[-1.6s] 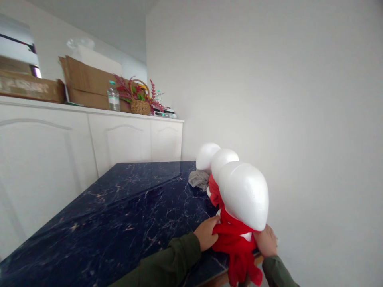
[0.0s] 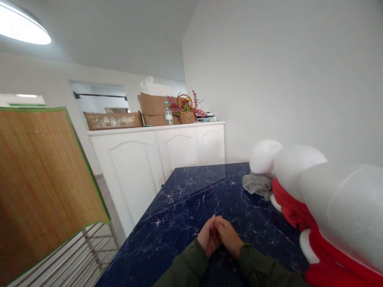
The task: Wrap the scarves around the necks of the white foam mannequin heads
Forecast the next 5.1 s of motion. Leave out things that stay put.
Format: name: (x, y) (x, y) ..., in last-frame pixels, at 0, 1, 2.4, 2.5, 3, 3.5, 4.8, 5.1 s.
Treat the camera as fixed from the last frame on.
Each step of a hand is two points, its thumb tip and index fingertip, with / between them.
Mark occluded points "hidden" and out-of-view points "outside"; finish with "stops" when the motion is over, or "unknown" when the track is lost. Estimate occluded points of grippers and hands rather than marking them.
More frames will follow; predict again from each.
white foam mannequin head: (344, 215) (344, 215) (344, 215) (344, 215) hidden hidden (227, 179) (230, 179)
bright red scarf: (341, 267) (341, 267) (341, 267) (341, 267) hidden hidden (215, 240) (211, 239)
left hand: (215, 215)/(223, 219) (216, 217)/(216, 231) (224, 223)/(231, 227) (225, 223)/(231, 225) (223, 222)/(229, 224) (223, 224)/(229, 224) (192, 210)/(192, 206) (177, 206)/(173, 201)

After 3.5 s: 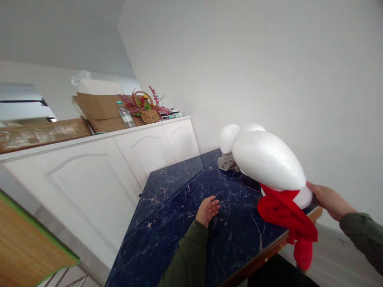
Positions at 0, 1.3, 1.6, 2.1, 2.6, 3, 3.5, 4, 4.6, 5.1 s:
white foam mannequin head: hidden (205, 164) (207, 164) (213, 164) (211, 164) (211, 164) (210, 164) (183, 167) (141, 175) (143, 175)
bright red scarf: hidden (207, 216) (204, 218) (207, 215) (209, 214) (212, 212) (218, 204) (213, 205) (200, 212) (198, 215)
left hand: (210, 198)/(214, 197) (180, 200)/(179, 196) (164, 203)/(159, 200) (175, 201)/(176, 197) (184, 205)/(181, 200) (183, 201)/(180, 194) (220, 186)/(207, 177) (191, 184)/(181, 180) (154, 190)/(143, 191) (174, 196)/(171, 198)

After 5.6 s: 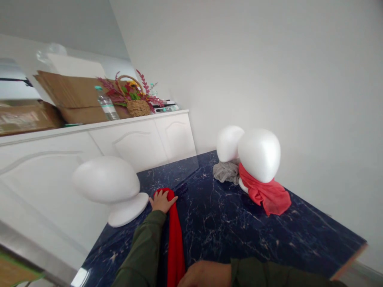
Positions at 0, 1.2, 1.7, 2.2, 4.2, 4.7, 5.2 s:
white foam mannequin head: (259, 160) (259, 160) (259, 160) (259, 160) (259, 180) (206, 236) (139, 229)
bright red scarf: (175, 243) outside stops
coral pink scarf: (267, 194) (262, 190) (261, 194) (249, 194) (192, 192) (149, 219) (204, 275)
left hand: (175, 195)/(168, 190) (197, 224)/(200, 214) (199, 226)/(201, 218) (199, 226)/(201, 218) (159, 169)/(166, 168) (173, 231)/(182, 213) (145, 266)/(142, 230)
right hand: outside (281, 179)/(278, 179) (269, 184)/(268, 189) (257, 197)/(257, 202) (259, 208)/(247, 194) (226, 283)/(208, 267) outside/(196, 255)

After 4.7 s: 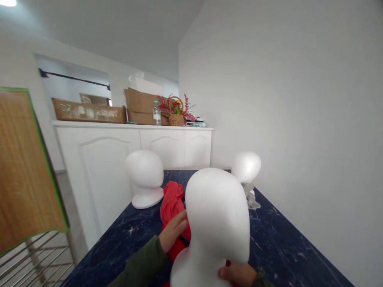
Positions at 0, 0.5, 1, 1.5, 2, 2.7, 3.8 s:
white foam mannequin head: (214, 227) (169, 206) (128, 198) (124, 196) stops
white foam mannequin head: (246, 171) (246, 171) (246, 171) (246, 171) (246, 171) (246, 171) (232, 191)
coral pink scarf: (172, 204) (203, 264) (179, 231) stops
gray scarf: (251, 198) (251, 198) (251, 198) (251, 198) (251, 198) (241, 187) (213, 226)
left hand: (188, 219)/(194, 210) (162, 238)/(163, 212) (134, 224)/(125, 211) (127, 220)/(123, 213) unknown
right hand: (221, 276)/(206, 263) (203, 274)/(198, 249) outside unknown

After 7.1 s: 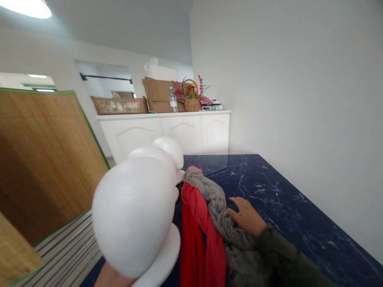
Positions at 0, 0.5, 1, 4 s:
white foam mannequin head: hidden hidden (117, 214) (234, 182)
right hand: (229, 214)/(229, 204) (227, 232)/(226, 238) (227, 238)/(219, 234) (243, 218)/(243, 194)

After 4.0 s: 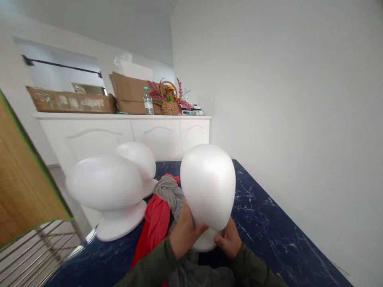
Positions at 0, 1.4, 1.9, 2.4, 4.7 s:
white foam mannequin head: (207, 194) (226, 192) stops
gray scarf: (175, 204) (174, 218) (188, 244) (230, 152) (222, 231)
left hand: (209, 217)/(198, 192) (167, 187)/(164, 189) (162, 177)/(166, 176) (120, 176)/(130, 171) (216, 224)/(221, 211)
right hand: (214, 234)/(217, 205) (183, 228)/(183, 228) (235, 209)/(242, 224) (263, 124)/(256, 131) (206, 239)/(211, 236)

